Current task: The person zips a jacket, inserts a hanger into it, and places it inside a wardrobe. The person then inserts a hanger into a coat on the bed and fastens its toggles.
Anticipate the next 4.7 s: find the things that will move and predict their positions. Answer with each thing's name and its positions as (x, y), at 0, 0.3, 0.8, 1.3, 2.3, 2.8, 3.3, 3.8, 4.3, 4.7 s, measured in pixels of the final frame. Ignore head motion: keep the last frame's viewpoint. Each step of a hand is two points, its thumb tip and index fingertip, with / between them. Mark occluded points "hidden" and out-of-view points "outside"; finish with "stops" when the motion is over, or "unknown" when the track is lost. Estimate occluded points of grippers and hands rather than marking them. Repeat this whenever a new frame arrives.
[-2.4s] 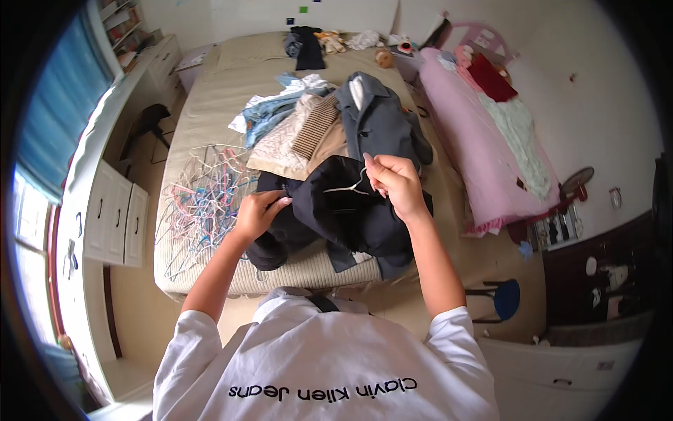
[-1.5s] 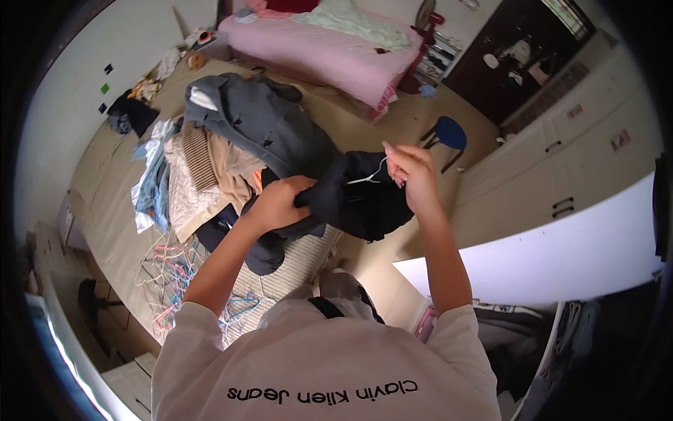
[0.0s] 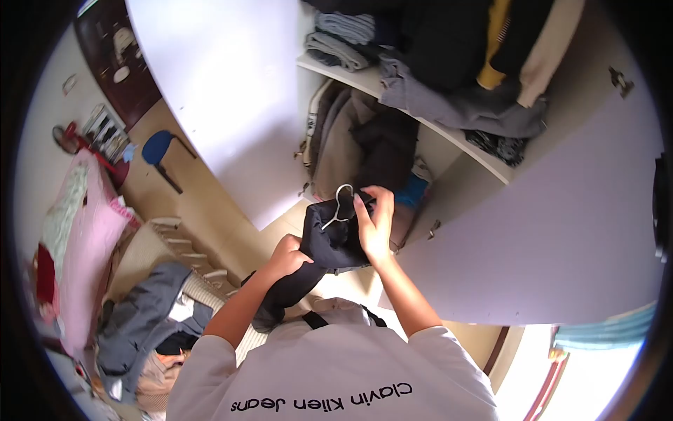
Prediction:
black jacket: (328, 240) (346, 240) (399, 238) (423, 209) (382, 207) (372, 207) (389, 185) (398, 167) stops
white wire hanger: (336, 217) (358, 219) (392, 203) (417, 191) (411, 181) (424, 159) hidden hidden hidden hidden
left hand: (310, 261)/(312, 255) (322, 251)/(320, 249) (386, 240)/(387, 237) (410, 225)/(408, 223) (381, 209)/(378, 205) (399, 198)/(396, 184) (413, 161)/(413, 154) (417, 134)/(420, 131) (411, 142)/(414, 139) (419, 133)/(420, 127)
right hand: (362, 199)/(371, 192) (340, 276)/(341, 275) (341, 272)/(353, 271) (376, 253)/(387, 253) (358, 223)/(361, 216) (381, 206)/(385, 198) (410, 164)/(409, 163) (420, 135)/(422, 135) (414, 141)/(415, 142) (420, 131)/(422, 134)

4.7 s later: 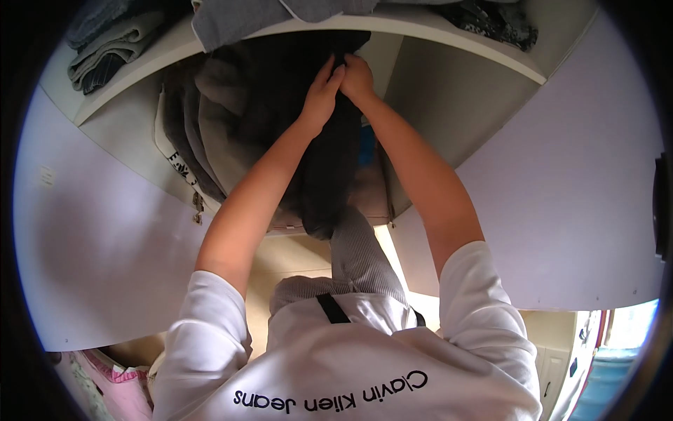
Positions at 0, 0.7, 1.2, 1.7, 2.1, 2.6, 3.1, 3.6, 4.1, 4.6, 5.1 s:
black jacket: (331, 137) (328, 147) (289, 163) (296, 142) (253, 211) (253, 211) (253, 211) (253, 211) hidden hidden hidden
left hand: (341, 67)/(334, 57) (307, 112)/(297, 104) (261, 138)/(252, 129) (256, 217)/(239, 190) (217, 330)/(192, 300) (176, 408)/(152, 398) outside outside outside outside outside
right hand: (337, 65)/(341, 69) (319, 106)/(331, 93) (262, 118)/(270, 94) (279, 214)/(284, 169) (230, 323)/(222, 279) (224, 394)/(201, 382) outside outside outside outside outside

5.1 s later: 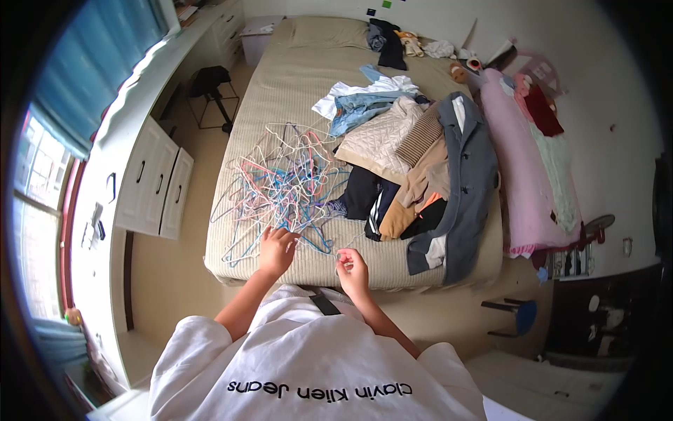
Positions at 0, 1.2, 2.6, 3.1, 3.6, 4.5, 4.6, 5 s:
white wire hanger: hidden (282, 215) (311, 181) (352, 223) (373, 229) (346, 209) (344, 207) (336, 209)
left hand: (294, 242)/(298, 237) (288, 233)/(288, 232) (289, 191)/(300, 196) (329, 238)/(336, 236) (349, 226)/(358, 223) (319, 183)/(338, 168) (317, 179)/(338, 163) (331, 180)/(346, 171)
right hand: (337, 263)/(339, 253) (312, 222)/(311, 221) (306, 215)/(315, 222) (361, 279)/(371, 283) (407, 262)/(418, 254) (339, 262)/(353, 244) (324, 263)/(354, 237) (310, 267)/(334, 256)

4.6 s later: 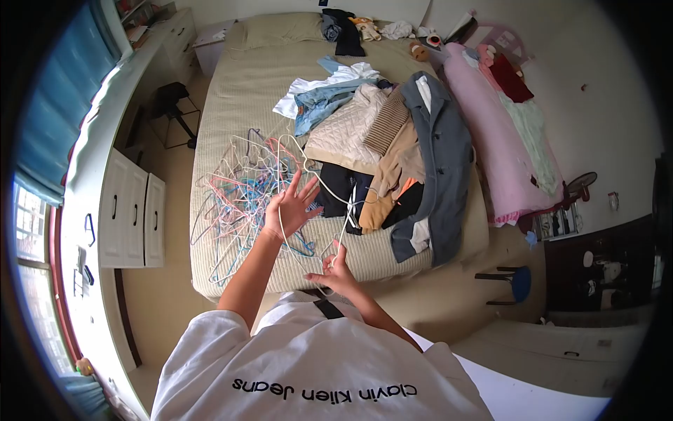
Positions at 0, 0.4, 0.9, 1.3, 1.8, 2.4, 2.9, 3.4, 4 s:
white wire hanger: (316, 216) (309, 217) (337, 230) (380, 234) (384, 254) (401, 233) (432, 231) (471, 222) (482, 187)
left hand: (282, 193)/(302, 171) (297, 190)/(312, 176) (337, 204)/(348, 195) (379, 207)/(383, 206) (375, 224)/(378, 218) (411, 233)/(398, 203) (434, 218)/(418, 198) (466, 214)/(451, 196) (466, 172)/(461, 163)
right hand: (307, 276)/(333, 243) (294, 280)/(316, 263) (326, 290)/(339, 276) (389, 290)/(397, 278) (405, 297)/(401, 283) (414, 284)/(406, 280) (448, 262)/(437, 266) (484, 251)/(473, 242) (496, 214)/(480, 211)

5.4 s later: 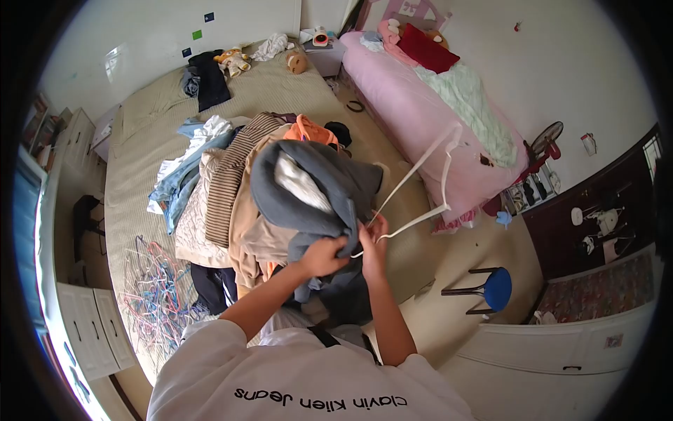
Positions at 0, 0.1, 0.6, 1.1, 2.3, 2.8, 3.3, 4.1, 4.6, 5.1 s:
white wire hanger: (419, 195) (403, 185) (383, 265) (439, 284) outside (392, 382) (327, 234) (284, 309) (277, 319) (279, 323)
grey fleece-lined toggle coat: (321, 210) (329, 230) (349, 280) (352, 300) (292, 407) (279, 350) (276, 319) stops
left hand: (348, 259)/(347, 247) (364, 287)/(364, 276) (389, 346)/(390, 347) (364, 343)/(359, 338) unknown
right hand: (360, 224)/(374, 211) (387, 232)/(385, 221) (393, 317)/(383, 305) (434, 351)/(413, 343) outside (380, 390)/(343, 384) (364, 276)/(365, 251) (332, 321)/(321, 318) (315, 330)/(306, 328) (315, 333)/(304, 331)

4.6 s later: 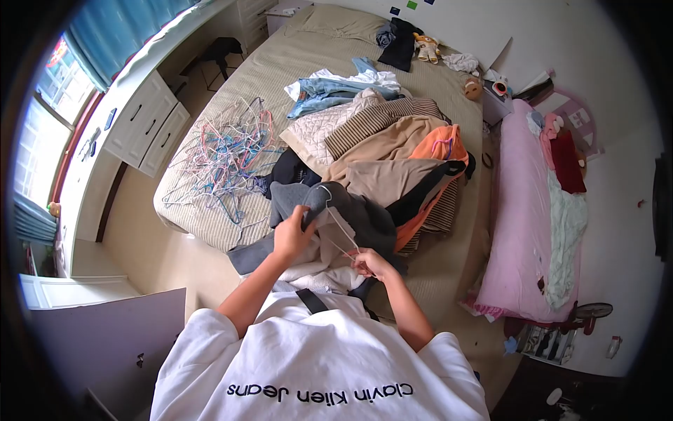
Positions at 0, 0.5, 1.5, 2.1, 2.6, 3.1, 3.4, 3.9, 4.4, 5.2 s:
white wire hanger: (336, 229) (333, 234) (332, 248) (333, 227) (331, 237) (329, 219) (305, 220) (270, 194) (244, 197) (213, 260)
grey fleece-lined toggle coat: (321, 232) (317, 234) (332, 237) (327, 234) (327, 235) (324, 238) (306, 233) (270, 225) (245, 222) (210, 301)
left hand: (315, 222)/(308, 210) (321, 235)/(313, 220) (301, 236)/(301, 231) (293, 224)/(290, 217) (294, 232)/(290, 225) (288, 218)/(281, 219) (259, 203)/(256, 204) (263, 225)/(259, 219) (224, 219)/(227, 210) (180, 242)/(173, 235)
right hand: (356, 262)/(347, 257) (352, 265)/(342, 259) (349, 270)/(351, 256) (358, 264)/(377, 247) (383, 257)/(390, 244) (383, 234)/(393, 238) (366, 234)/(374, 228) (262, 224)/(268, 207) (240, 240)/(255, 214) (245, 323)/(270, 333)

